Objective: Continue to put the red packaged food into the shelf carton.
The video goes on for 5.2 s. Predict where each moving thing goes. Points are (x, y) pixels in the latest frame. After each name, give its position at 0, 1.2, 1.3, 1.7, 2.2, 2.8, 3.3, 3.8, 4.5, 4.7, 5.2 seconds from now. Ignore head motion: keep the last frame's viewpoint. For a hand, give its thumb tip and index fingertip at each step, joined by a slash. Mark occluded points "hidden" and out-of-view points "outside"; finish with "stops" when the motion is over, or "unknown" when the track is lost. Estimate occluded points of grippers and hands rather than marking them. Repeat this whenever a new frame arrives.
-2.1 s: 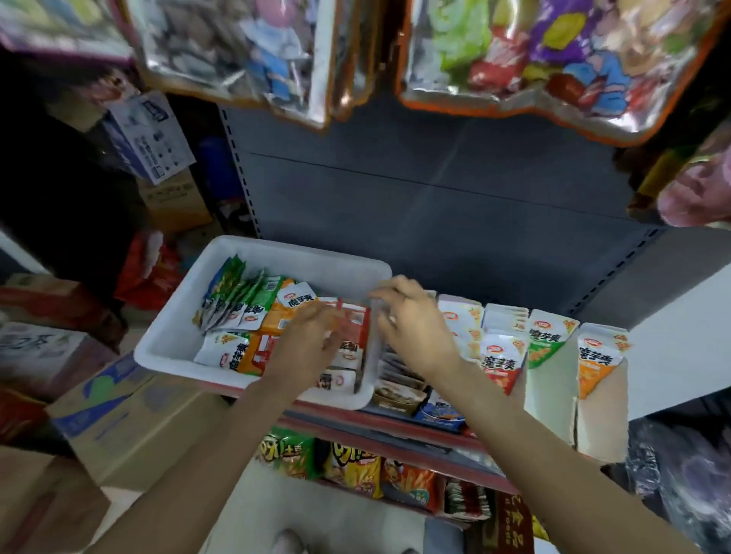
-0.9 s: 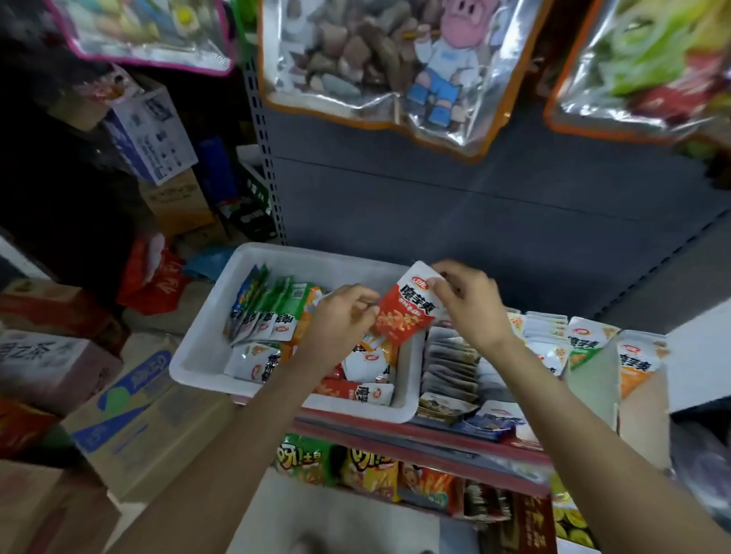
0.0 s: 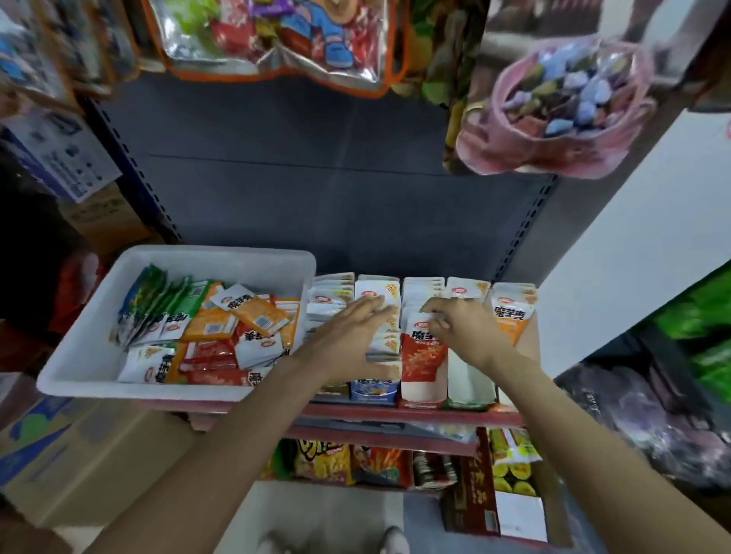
red snack packet: (242, 350) (242, 350) (242, 350) (223, 350) (226, 296) (324, 270) (454, 298) (424, 361) (411, 340) stops
red snack packet: hidden hidden hidden hidden hidden (222, 352) (222, 352) (222, 352) (222, 352) (222, 352) (203, 354)
left hand: (398, 369)/(396, 297) (231, 338)/(236, 322) (227, 352)/(219, 316) (221, 358)/(215, 321) (232, 334)/(225, 288) (315, 280)/(322, 280) (407, 371)/(392, 290) (397, 365)/(390, 295) (228, 318)/(232, 308) (209, 342)/(207, 315) (202, 352)/(204, 318)
right hand: (434, 316)/(420, 307) (250, 328)/(245, 316) (239, 346)/(239, 330) (255, 341)/(247, 329) (247, 269)/(245, 287) (316, 249)/(351, 233) (463, 278)/(460, 282) (432, 328)/(422, 317) (253, 312)/(243, 296) (240, 354)/(232, 317) (230, 346)/(237, 342)

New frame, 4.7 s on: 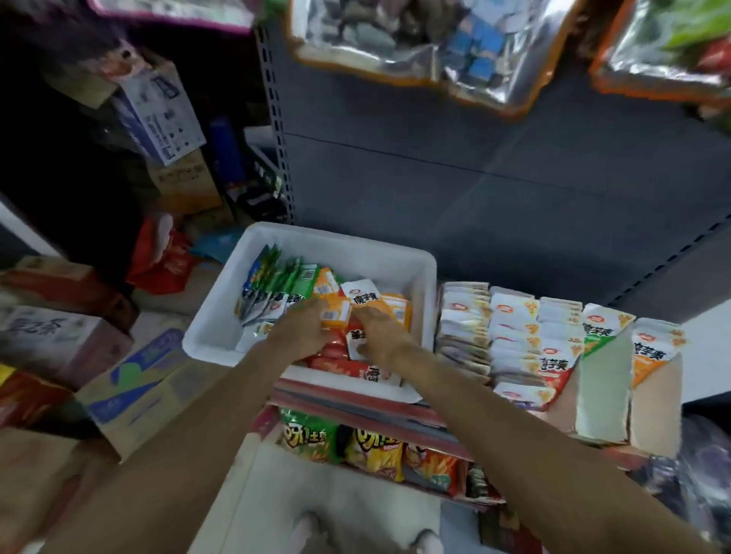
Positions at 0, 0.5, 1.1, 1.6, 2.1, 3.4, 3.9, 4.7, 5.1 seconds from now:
red snack packet: (346, 344) (332, 342) (391, 292) (600, 306) (590, 381) (556, 376) stops
red snack packet: hidden hidden (355, 339) (355, 339) (355, 339) (338, 328) (339, 333) (554, 292) (627, 349)
left hand: (335, 331)/(330, 302) (325, 339)/(323, 304) (371, 296)/(366, 280) (532, 332)/(520, 277) (536, 395)/(548, 321) (333, 334)/(328, 296) (311, 317)/(323, 287) (489, 297)/(478, 268) (549, 406)/(544, 318)
right hand: (361, 346)/(352, 308) (351, 336)/(353, 333) (431, 254)/(421, 266) (614, 270)/(623, 283) (581, 340)/(582, 342) (354, 353)/(359, 330) (374, 311)/(370, 303) (569, 259)/(571, 272) (632, 315)/(642, 332)

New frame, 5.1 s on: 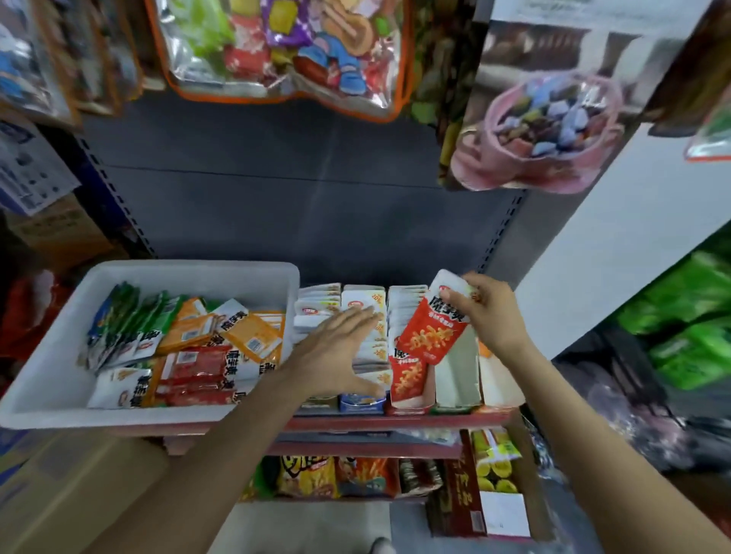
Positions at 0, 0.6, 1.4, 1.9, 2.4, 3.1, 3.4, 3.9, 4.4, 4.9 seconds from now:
red snack packet: (436, 320) (410, 372) (407, 363) (407, 363) (407, 363) (407, 363) (407, 363) (407, 363) hidden hidden
red snack packet: (206, 364) (206, 364) (206, 364) (195, 367) (199, 364) (220, 307) (340, 284) (459, 305) (417, 369) (412, 370)
left hand: (388, 388)/(381, 306) (387, 378)/(382, 307) (186, 354)/(184, 328) (178, 367)/(179, 338) (184, 379)/(187, 333) (199, 315)/(201, 317) (312, 296)/(313, 295) (388, 321)/(383, 292) (412, 363)/(385, 305) (344, 329)/(346, 302)
right hand: (441, 288)/(451, 302) (409, 347)/(401, 325) (227, 349)/(227, 337) (239, 361)/(236, 354) (236, 374)/(233, 355) (244, 273)/(250, 267) (367, 246)/(369, 251) (473, 271)/(480, 278) (407, 334)/(403, 316) (383, 295)/(377, 290)

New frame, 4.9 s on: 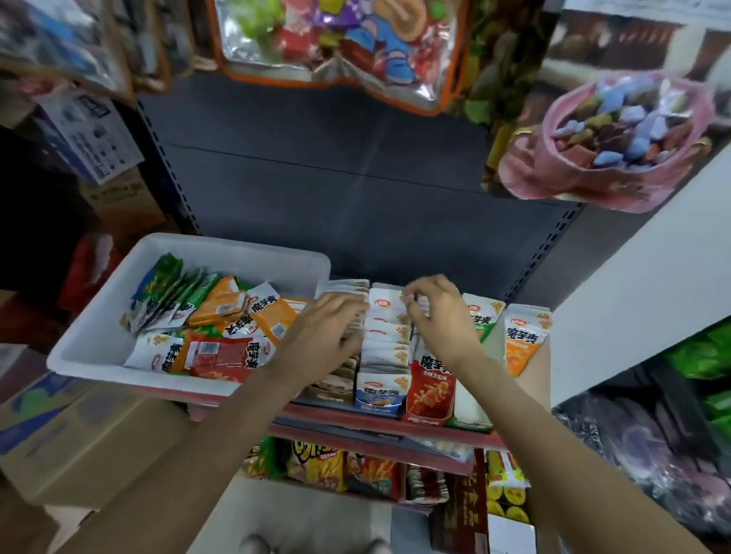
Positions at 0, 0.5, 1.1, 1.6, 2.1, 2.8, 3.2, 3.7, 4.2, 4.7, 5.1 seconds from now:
red snack packet: (223, 356) (227, 350) (231, 313) (358, 281) (459, 327) (430, 382) stops
red snack packet: hidden hidden (214, 355) (214, 355) (214, 355) (214, 355) (214, 355) (223, 357) (217, 331) (326, 275) (463, 279)
right hand: (410, 298)/(404, 292) (248, 352)/(250, 335) (249, 292)/(258, 281) (390, 255)/(385, 258) (479, 293)/(476, 298) (435, 353)/(425, 318) (337, 297)/(326, 282) (241, 373)/(246, 360) (239, 323)/(243, 319) (351, 254)/(351, 256) (484, 259)/(488, 265)

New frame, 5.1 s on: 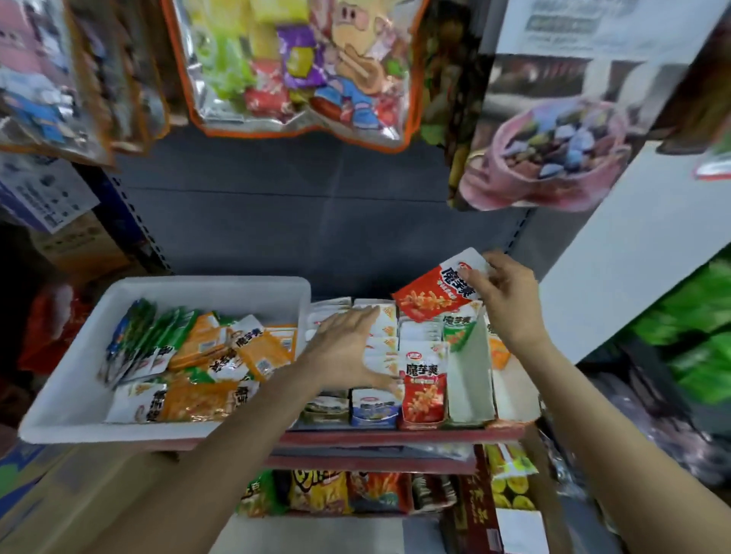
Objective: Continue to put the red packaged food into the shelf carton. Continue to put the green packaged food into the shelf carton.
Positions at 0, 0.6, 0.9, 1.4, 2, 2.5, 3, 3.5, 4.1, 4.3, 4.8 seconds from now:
red snack packet: (441, 286) (427, 328) (418, 336) hidden hidden hidden hidden hidden hidden hidden hidden
blue snack packet: (122, 331) (122, 331) (122, 331) (122, 331) (122, 331) (120, 326) (125, 329) (133, 337) (147, 333) (179, 328) (358, 304)
left hand: (401, 385)/(380, 302) (401, 382)/(384, 311) (401, 381)/(383, 312) (398, 384)/(382, 315) (231, 356)/(239, 343) (117, 368)/(104, 340) (94, 368)/(101, 356) (98, 384)/(109, 378) (74, 328)/(78, 339) (125, 312)/(126, 321) (307, 297)/(310, 291)
right hand: (457, 264)/(461, 269) (418, 312)/(414, 299) (413, 331)/(404, 315) (414, 360)/(405, 314) (257, 338)/(250, 322) (187, 379)/(181, 336) (190, 387)/(191, 351) (204, 384)/(170, 339) (168, 350)/(172, 300) (192, 325)/(189, 298) (353, 307)/(345, 304)

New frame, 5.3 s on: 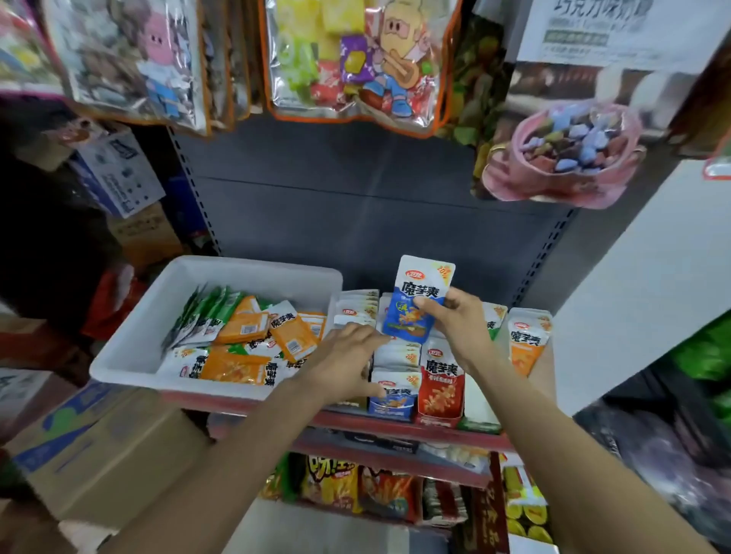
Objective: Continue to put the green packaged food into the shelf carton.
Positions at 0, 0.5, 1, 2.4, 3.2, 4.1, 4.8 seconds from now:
blue snack packet: (416, 299) (402, 330) (390, 324) hidden hidden hidden hidden
green snack packet: hidden hidden hidden (167, 311) (361, 300) (511, 310) (483, 337)
left hand: (388, 386)/(393, 327) (389, 367)/(391, 329) (376, 357)/(374, 327) (140, 323)/(155, 320) (345, 262)/(344, 268) (444, 351)/(451, 315) (451, 339)/(451, 312)
right hand: (415, 303)/(413, 298) (405, 318)/(406, 316) (397, 317)/(391, 303) (198, 342)/(194, 314) (360, 283)/(360, 276) (527, 301)/(523, 276) (493, 326)/(484, 309)

